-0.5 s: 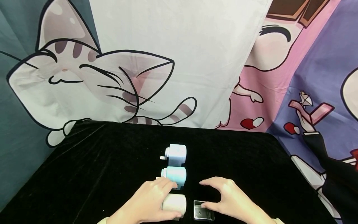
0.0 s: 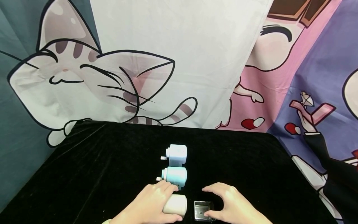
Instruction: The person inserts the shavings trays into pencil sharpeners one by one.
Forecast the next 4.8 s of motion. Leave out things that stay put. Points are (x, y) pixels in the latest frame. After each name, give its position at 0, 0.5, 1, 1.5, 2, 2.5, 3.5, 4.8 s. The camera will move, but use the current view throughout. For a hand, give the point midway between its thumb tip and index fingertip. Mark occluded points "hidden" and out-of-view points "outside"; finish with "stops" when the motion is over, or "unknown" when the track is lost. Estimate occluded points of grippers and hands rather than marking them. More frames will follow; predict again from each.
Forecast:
clear plastic shavings tray: (204, 210) (204, 210) (204, 210) (205, 211) (204, 211) (203, 211) (197, 210) (194, 211)
right hand: (203, 204) (206, 210) (207, 212) (208, 213) (207, 214) (206, 214) (198, 213) (195, 214)

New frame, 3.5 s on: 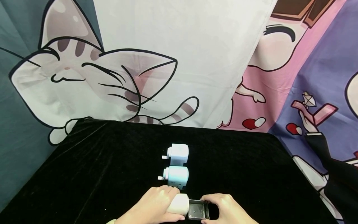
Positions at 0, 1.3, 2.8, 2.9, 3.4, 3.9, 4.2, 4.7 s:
clear plastic shavings tray: (199, 210) (196, 210) (193, 208) stops
right hand: (200, 212) (197, 213) (192, 212) (192, 211) (191, 211) (189, 211) (188, 212) (185, 211)

